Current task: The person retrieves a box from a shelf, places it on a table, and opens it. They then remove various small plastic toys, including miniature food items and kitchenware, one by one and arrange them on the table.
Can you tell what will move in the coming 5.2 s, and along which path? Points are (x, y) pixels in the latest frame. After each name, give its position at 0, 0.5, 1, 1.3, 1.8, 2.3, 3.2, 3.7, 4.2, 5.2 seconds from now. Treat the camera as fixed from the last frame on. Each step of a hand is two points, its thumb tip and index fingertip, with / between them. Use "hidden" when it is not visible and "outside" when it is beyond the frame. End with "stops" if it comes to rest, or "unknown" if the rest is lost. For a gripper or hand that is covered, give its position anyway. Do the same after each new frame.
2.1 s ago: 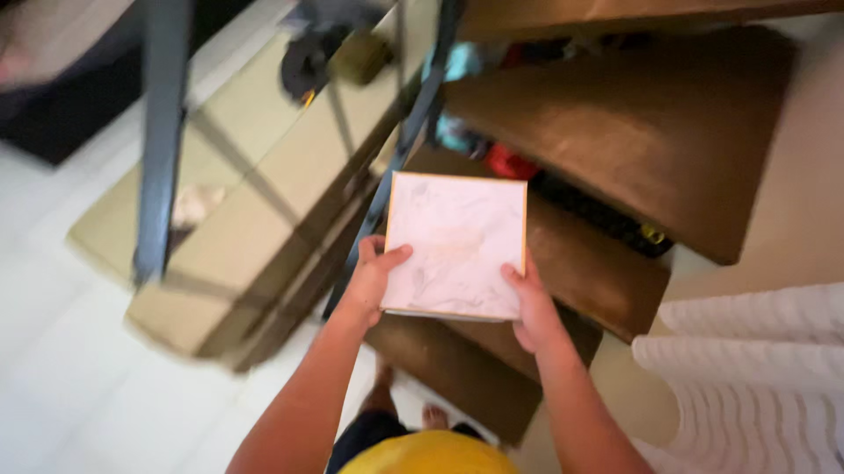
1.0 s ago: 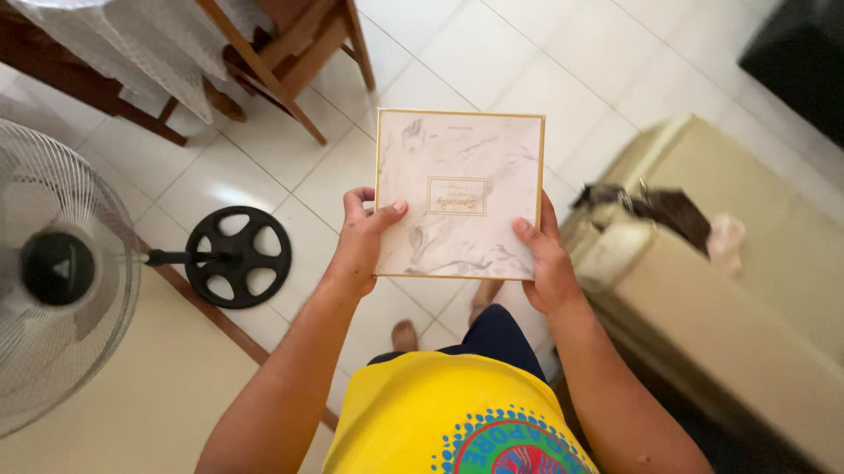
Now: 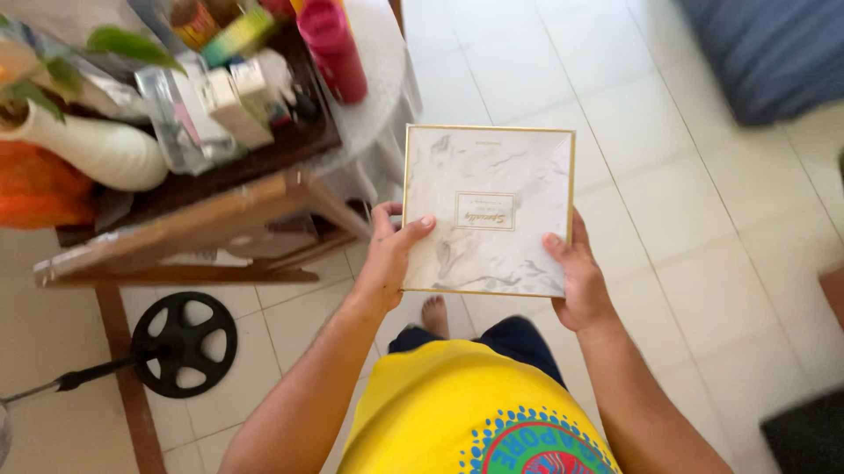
square cardboard toy box base: (487, 213) (482, 213) (495, 225) (492, 224) (488, 217) (444, 314) (507, 69) (490, 70) (489, 79) (492, 79)
marble-patterned box lid with white interior: (487, 211) (486, 212) (480, 209) (481, 204) (489, 209) (409, 325) (541, 18) (505, 11) (503, 14) (253, 12)
left hand: (427, 218)/(407, 206) (423, 223)/(405, 209) (426, 230)/(407, 211) (423, 227)/(406, 210) (426, 224)/(409, 207) (366, 320)/(356, 279) (474, 39)/(460, 39) (453, 33)/(442, 32) (452, 44)/(441, 42) (298, 27)/(285, 7)
right hand: (548, 239)/(551, 200) (547, 239)/(550, 200) (552, 242)/(557, 204) (549, 239)/(553, 204) (553, 236)/(554, 201) (493, 347)/(503, 299) (585, 49)/(578, 30) (546, 41)/(545, 28) (541, 40)/(544, 25) (545, 55)/(548, 33)

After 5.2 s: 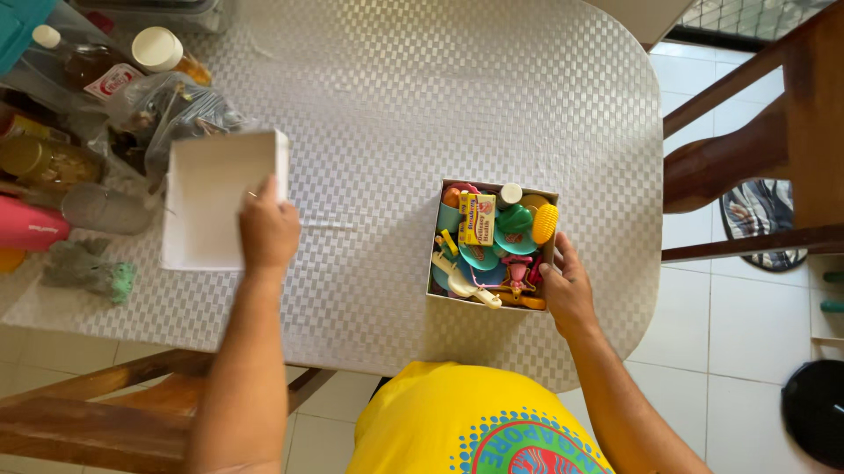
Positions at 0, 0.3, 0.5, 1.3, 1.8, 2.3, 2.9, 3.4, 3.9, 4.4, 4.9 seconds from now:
marble-patterned box lid with white interior: (224, 200) (265, 233) (284, 249) (294, 253) stops
small yellow toy food carton: (476, 219) (476, 219) (476, 219) (476, 219) (484, 220) (510, 241) (520, 235) (518, 237) (528, 234) (529, 245) (526, 245)
left hand: (280, 198)/(273, 176) (324, 242)/(320, 222) (342, 256)/(338, 235) (440, 248)/(436, 218) (499, 246)/(476, 206) (492, 253)/(494, 244) (500, 251)/(510, 239) (526, 262)/(505, 244) (533, 254)/(518, 234) (528, 261)/(523, 253) (525, 261)/(535, 257)
right hand: (545, 264)/(556, 234) (543, 262)/(553, 229) (544, 264)/(553, 229) (552, 265)/(560, 229) (548, 276)/(558, 233) (536, 254)/(537, 227) (541, 247)/(536, 229) (540, 259)/(541, 259) (542, 257)/(548, 256) (538, 262)/(552, 251) (548, 260)/(538, 247)

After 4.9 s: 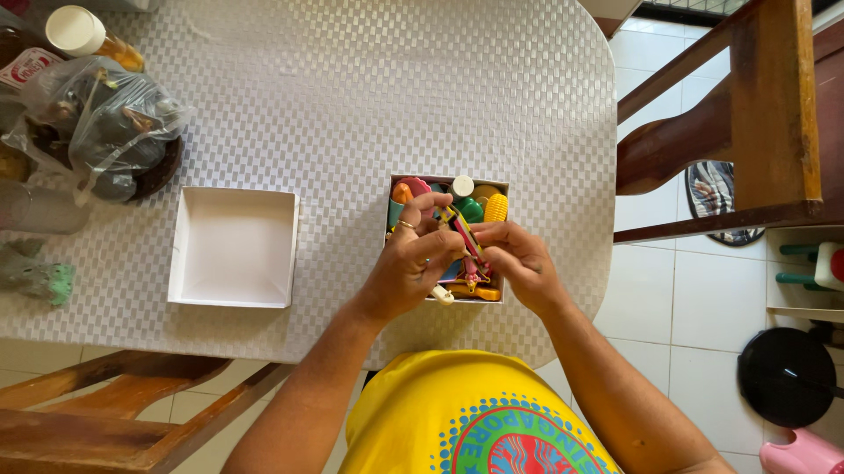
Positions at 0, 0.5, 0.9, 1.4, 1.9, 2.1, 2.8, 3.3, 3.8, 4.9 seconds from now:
small yellow toy food carton: (463, 237) (454, 237) (459, 238) (456, 235) (490, 168) (503, 135) (507, 147) stops
tiny white-capped toy bottle: (462, 187) (462, 187) (462, 187) (462, 187) (462, 187) (462, 187) (462, 187) (464, 189) (450, 177) (303, 132)
left hand: (457, 254)/(465, 251) (453, 270)/(456, 266) (430, 256)/(431, 251) (453, 252)/(448, 241) (478, 180)/(467, 138) (499, 131)/(494, 110) (438, 179)/(449, 152) (447, 193)/(463, 178) (450, 197)/(453, 151) (358, 147)/(348, 127)
right hand: (485, 251)/(475, 239) (464, 252)/(458, 223) (482, 248)/(461, 232) (470, 246)/(461, 206) (520, 244)/(531, 208) (542, 277)/(537, 257) (489, 188)/(495, 154) (490, 188)/(491, 156) (477, 188)/(476, 157) (505, 192)/(503, 168)

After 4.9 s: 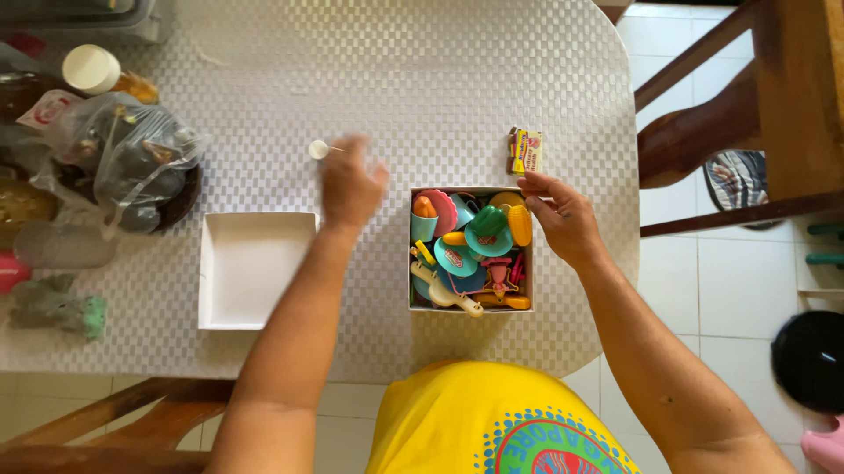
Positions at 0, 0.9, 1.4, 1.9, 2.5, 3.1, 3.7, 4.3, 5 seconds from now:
small blue toy cup: (423, 226) (452, 232) (388, 196) (353, 156) stops
orange-brown toy food piece: (423, 207) (470, 215) (521, 202) (541, 196) (497, 194) (322, 186) (313, 180) stops
pink toy plate: (439, 211) (439, 211) (439, 211) (439, 211) (439, 211) (439, 211) (439, 211) (425, 201) (367, 113)
left hand: (376, 163)/(365, 144) (473, 247)/(456, 204) (380, 198)/(384, 174) (359, 167)/(350, 158) (499, 227)/(491, 182) (326, 195)/(312, 189) (395, 193)/(401, 183) (406, 181)/(407, 175) (341, 113)/(353, 109)
right hand: (529, 199)/(526, 174) (476, 220)/(467, 199) (543, 190)/(528, 185) (562, 188)/(550, 177) (518, 182)/(508, 178) (556, 185)/(543, 179) (547, 189)/(536, 185) (560, 200)/(548, 194) (561, 206)/(550, 199)

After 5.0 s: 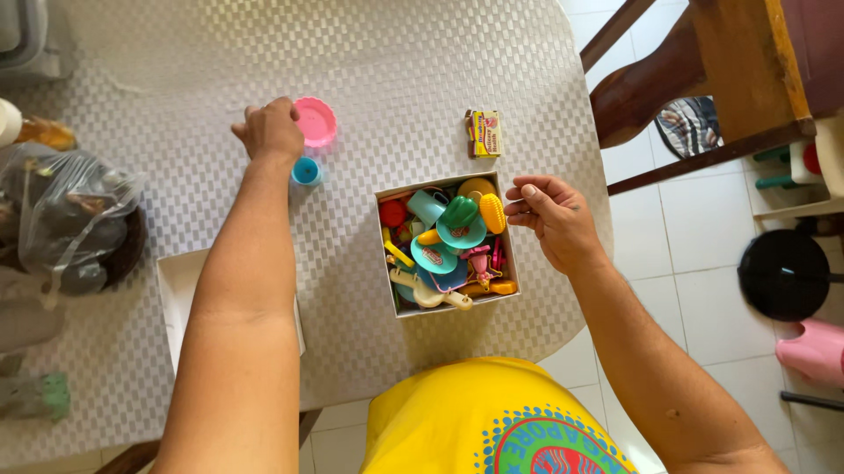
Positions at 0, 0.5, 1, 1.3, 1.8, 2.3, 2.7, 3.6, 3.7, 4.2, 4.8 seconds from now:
small blue toy cup: (306, 171) (306, 171) (306, 171) (306, 171) (306, 171) (306, 171) (306, 171) (430, 118) (444, 114) (476, 125) (298, 150)
small blue toy pitcher: (426, 207) (426, 207) (413, 219) (404, 227) (407, 229) (302, 207) stops
left hand: (285, 127)/(296, 121) (396, 190)/(402, 188) (424, 213)/(425, 207) (403, 252)/(401, 224) (398, 252)/(409, 216) (323, 213)/(291, 200) (306, 210)/(273, 186) (434, 140)/(431, 86) (447, 135)/(443, 87) (468, 127)/(482, 107) (298, 164)/(288, 136)
right hand: (531, 188)/(518, 182) (513, 174)/(501, 170) (500, 178)/(487, 175) (500, 179)/(487, 176) (485, 185)/(473, 182) (498, 178)/(487, 176) (485, 168)/(473, 164) (536, 177)/(525, 173) (539, 177)/(528, 173) (543, 179)/(531, 175) (512, 180)/(501, 176)

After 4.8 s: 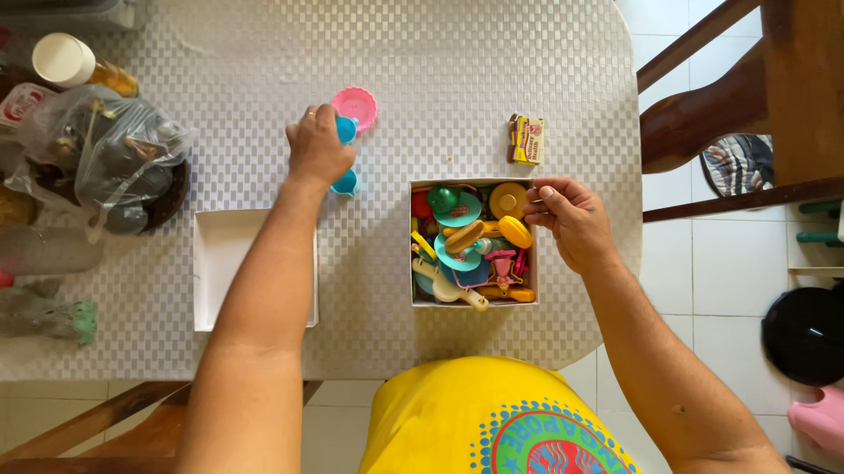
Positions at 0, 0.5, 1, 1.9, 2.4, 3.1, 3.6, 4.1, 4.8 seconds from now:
small blue toy cup: (344, 129) (348, 139) (351, 149) stops
green toy bell pepper: (442, 199) (442, 199) (460, 204) (462, 206) (270, 163) (284, 174) (284, 174) (284, 174) hidden
tan oblong toy bread: (464, 237) (464, 237) (464, 237) (464, 237) (464, 237) (464, 237) (495, 222) (488, 222) (287, 147)
left hand: (342, 143)/(337, 114) (367, 156)/(345, 124) (459, 216)/(451, 200) (461, 215)/(469, 187) (271, 175)/(264, 143) (438, 200)/(439, 182) (481, 223)/(480, 219) (467, 210)/(479, 223) (290, 159)/(280, 162)
right hand: (549, 189)/(538, 184) (557, 191)/(545, 186) (557, 195)/(546, 190) (543, 194)/(531, 189) (548, 193)/(538, 188) (529, 191)/(522, 183) (541, 213)/(532, 199) (505, 211)/(493, 199) (546, 204)/(536, 194)

